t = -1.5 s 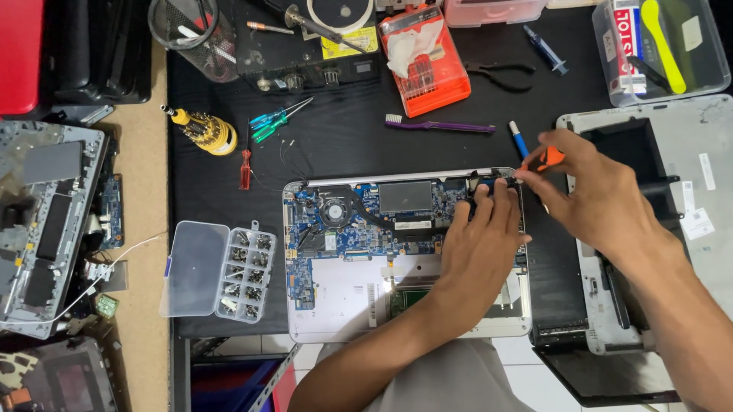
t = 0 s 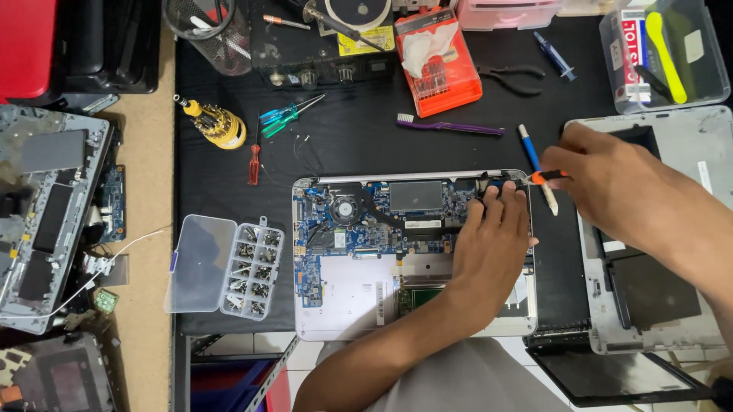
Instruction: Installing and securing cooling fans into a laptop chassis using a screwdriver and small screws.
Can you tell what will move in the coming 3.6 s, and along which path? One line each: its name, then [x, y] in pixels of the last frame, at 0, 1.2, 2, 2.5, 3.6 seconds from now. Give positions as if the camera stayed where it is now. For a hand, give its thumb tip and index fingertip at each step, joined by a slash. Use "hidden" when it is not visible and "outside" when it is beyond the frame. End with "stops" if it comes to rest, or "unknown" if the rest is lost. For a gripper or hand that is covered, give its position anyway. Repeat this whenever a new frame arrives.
left hand: [533, 238]/[518, 190] [538, 256]/[522, 199] [542, 257]/[525, 202] [541, 258]/[526, 201] [452, 239]/[485, 196]
right hand: [560, 180]/[562, 179] [561, 183]/[571, 193] [547, 170]/[548, 170] [557, 187]/[556, 183] [556, 169]/[551, 178]

